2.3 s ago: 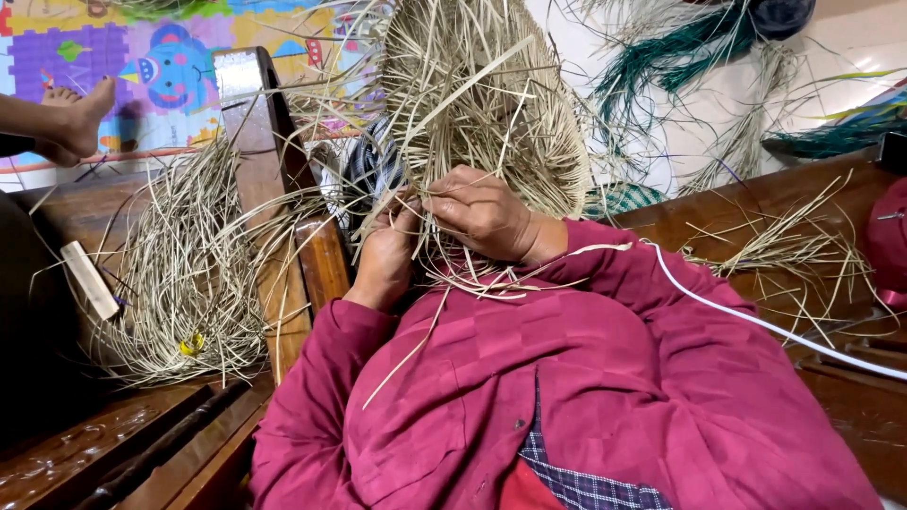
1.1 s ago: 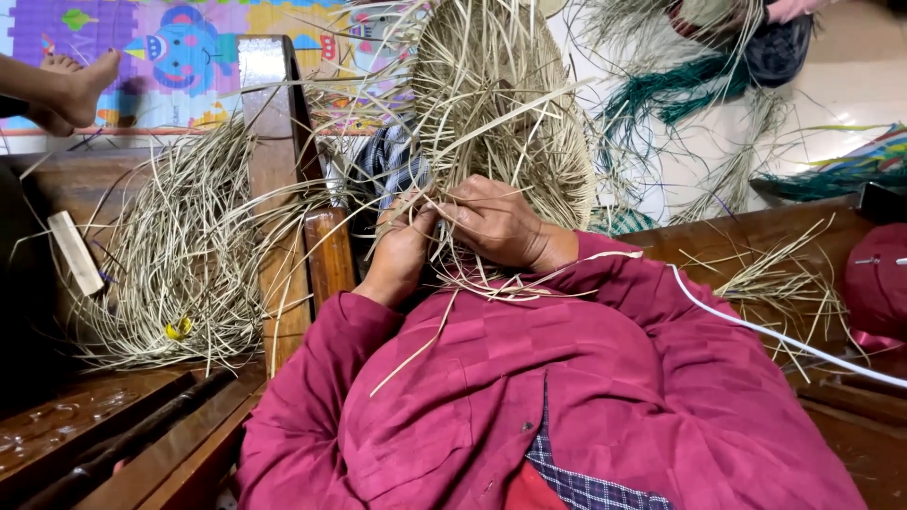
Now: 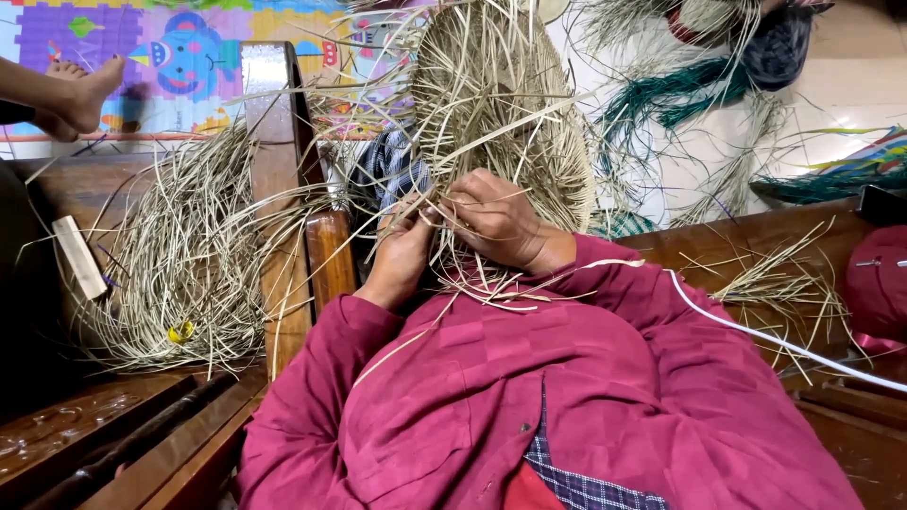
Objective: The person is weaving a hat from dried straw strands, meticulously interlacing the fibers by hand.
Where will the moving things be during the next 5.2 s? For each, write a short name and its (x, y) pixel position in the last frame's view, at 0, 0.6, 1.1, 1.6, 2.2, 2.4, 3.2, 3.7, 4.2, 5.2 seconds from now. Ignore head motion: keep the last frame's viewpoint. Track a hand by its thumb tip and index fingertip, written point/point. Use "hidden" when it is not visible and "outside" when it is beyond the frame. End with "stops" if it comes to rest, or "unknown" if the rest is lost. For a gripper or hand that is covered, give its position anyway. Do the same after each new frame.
partly woven straw hat: (496, 130) (497, 133) (509, 127) (517, 125) (521, 123) (522, 125) (506, 126) (504, 131) (506, 130) (520, 123)
left hand: (440, 207)/(447, 192) (439, 206)/(441, 191) (434, 204)/(432, 188) (437, 206)/(434, 188) (437, 209)/(435, 198) (445, 208)/(447, 196) (423, 211)/(428, 203) (413, 213)/(412, 197) (424, 212)/(420, 196) (433, 206)/(431, 215)
right hand: (439, 213)/(448, 206) (437, 196)/(443, 190) (452, 187)/(462, 186) (452, 187)/(453, 183) (443, 184)/(439, 173) (444, 186)/(443, 188) (484, 68)/(479, 50) (484, 81)/(486, 56) (472, 79)/(493, 42) (498, 154)/(480, 156)

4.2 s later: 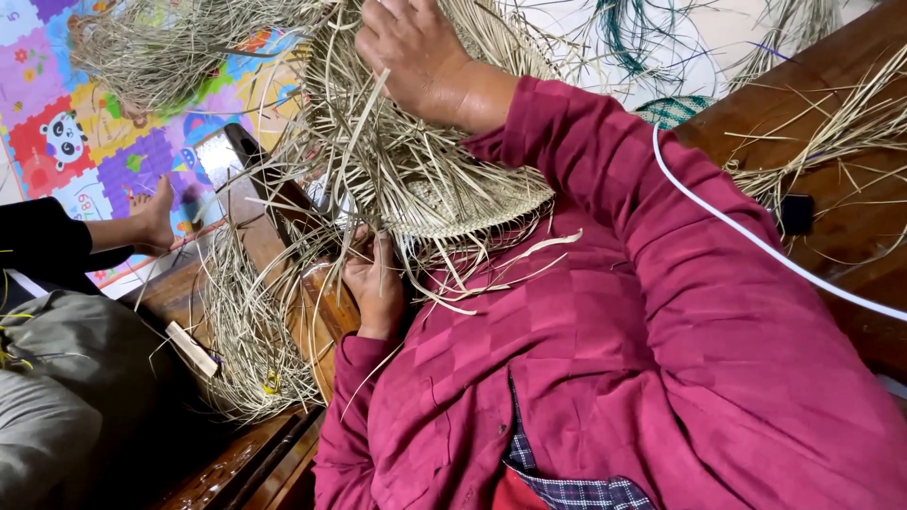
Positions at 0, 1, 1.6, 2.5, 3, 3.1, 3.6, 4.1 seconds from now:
partly woven straw hat: (429, 116) (434, 106) (445, 109) stops
left hand: (383, 233)/(379, 217) (384, 228)/(388, 235) (386, 223)/(391, 217) (382, 208)/(393, 214) (389, 200)/(392, 186) (394, 235)/(402, 214) (385, 209)/(385, 205) (381, 212)/(388, 223)
right hand: (376, 81)/(371, 37) (412, 156)/(395, 167) (377, 225)/(382, 220) (388, 231)/(403, 217) (331, 229)/(320, 229) (365, 213)/(362, 209) (396, 211)/(400, 209) (433, 245)/(439, 241)

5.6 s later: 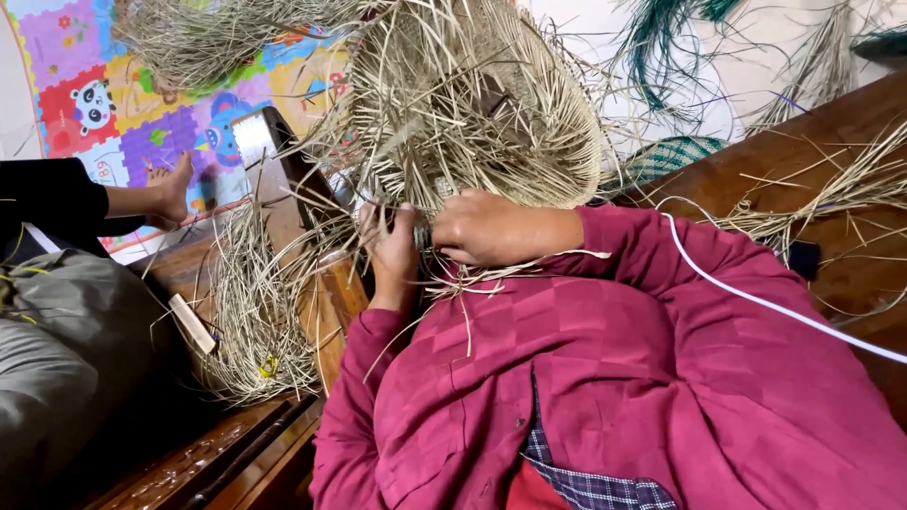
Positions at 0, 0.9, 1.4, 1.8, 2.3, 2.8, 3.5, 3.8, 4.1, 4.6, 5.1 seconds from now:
partly woven straw hat: (471, 116) (478, 108) (464, 121) (453, 125) (454, 115) (459, 123) (457, 124) (458, 123) (459, 118) stops
left hand: (410, 202)/(397, 202) (395, 189)/(408, 204) (399, 192)/(413, 202) (400, 192)/(387, 209) (396, 196)/(406, 190) (362, 202)/(391, 189) (398, 214)/(370, 213) (403, 213)/(399, 211) (399, 209)/(408, 217) (394, 209)/(401, 222) (403, 203)/(409, 209)
right hand: (446, 253)/(443, 243) (434, 238)/(429, 232) (381, 172)/(385, 171) (314, 135)/(328, 135) (343, 75)/(304, 99) (415, 226)/(391, 196) (418, 224)/(401, 195) (417, 220)/(405, 197) (422, 215)/(408, 199) (431, 231)/(420, 216) (412, 213)/(398, 200)

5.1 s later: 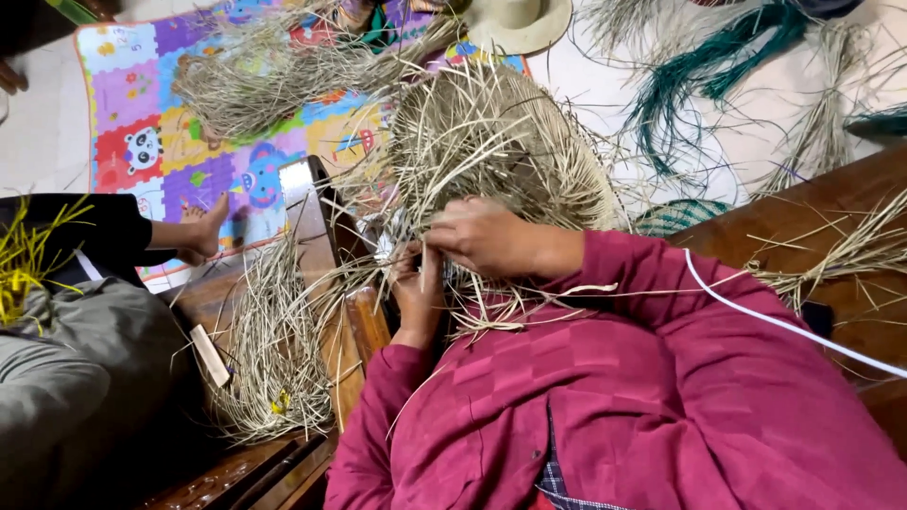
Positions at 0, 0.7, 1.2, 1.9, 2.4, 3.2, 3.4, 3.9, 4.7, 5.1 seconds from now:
left hand: (435, 243)/(439, 249) (434, 245)/(434, 254) (432, 253)/(433, 254) (432, 253)/(438, 258) (431, 245)/(439, 256) (426, 255)/(429, 266) (429, 249)/(435, 263) (429, 249)/(431, 262) (435, 245)/(440, 260) (434, 262)/(437, 270)
right hand: (443, 252)/(432, 239) (437, 243)/(427, 238) (449, 305)/(428, 304) (444, 250)/(444, 250) (432, 215)/(443, 220) (442, 226)/(443, 225) (463, 159)/(466, 160) (472, 166)/(463, 162) (486, 183)/(482, 188) (496, 190)/(505, 179)

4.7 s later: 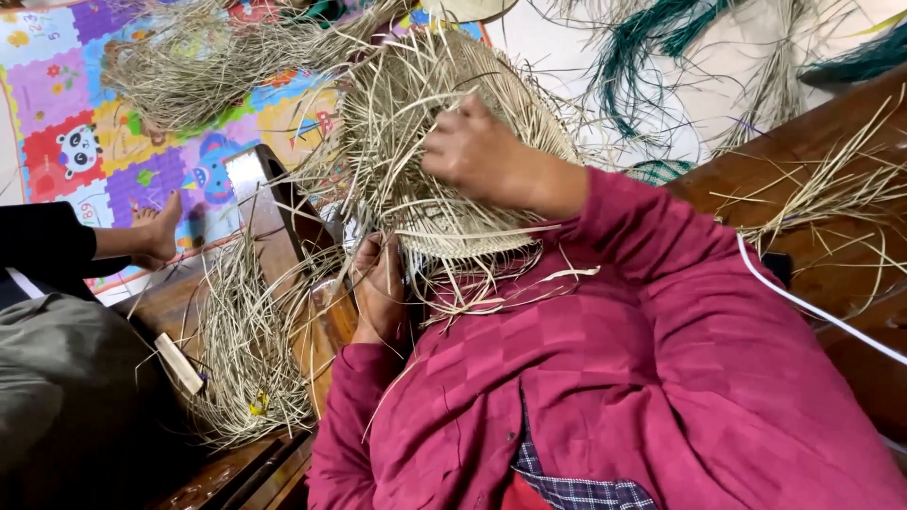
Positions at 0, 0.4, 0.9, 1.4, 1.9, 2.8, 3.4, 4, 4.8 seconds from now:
left hand: (394, 230)/(402, 246) (394, 248)/(399, 256) (453, 194)/(450, 168) (447, 186)/(448, 185) (447, 195)/(442, 206) (292, 296)/(311, 305) (371, 243)/(372, 227) (373, 236)/(378, 226) (363, 207)/(376, 224)
right hand: (441, 161)/(437, 166) (452, 168)/(461, 156) (455, 179)/(461, 166) (455, 184)/(454, 173) (453, 190)/(448, 191) (460, 218)/(447, 214) (414, 221)/(415, 222) stops

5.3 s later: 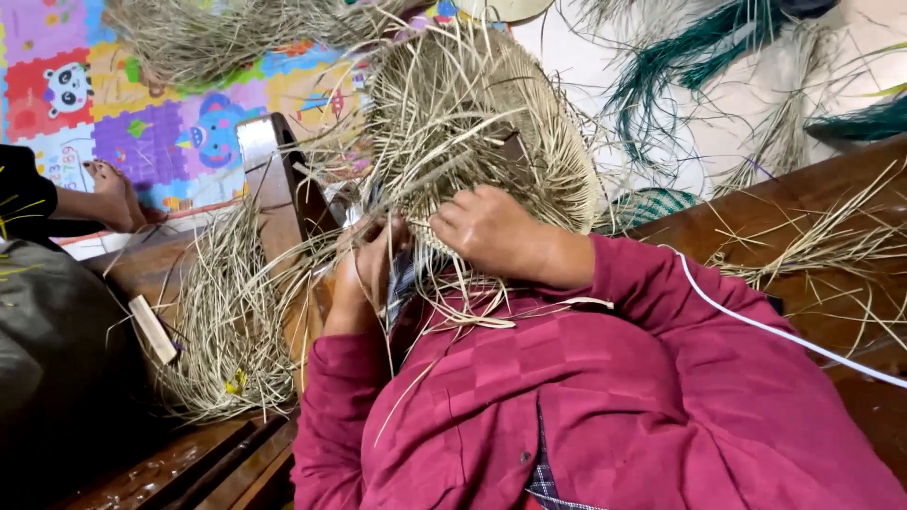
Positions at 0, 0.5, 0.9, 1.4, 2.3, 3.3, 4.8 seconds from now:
partly woven straw hat: (479, 144) (471, 153) (464, 154) (462, 154) (466, 166) (476, 148) (480, 148)
left hand: (406, 219)/(408, 234) (395, 223)/(404, 218) (403, 238)/(402, 218) (402, 224)/(409, 219) (409, 225)/(411, 212) (402, 222)/(407, 220) (397, 230)/(400, 222)
right hand: (442, 228)/(434, 224) (412, 210)/(415, 211) (458, 126)/(463, 126) (421, 196)/(413, 201) (429, 235)/(418, 231) (413, 240)/(415, 236) (415, 213)/(413, 207)

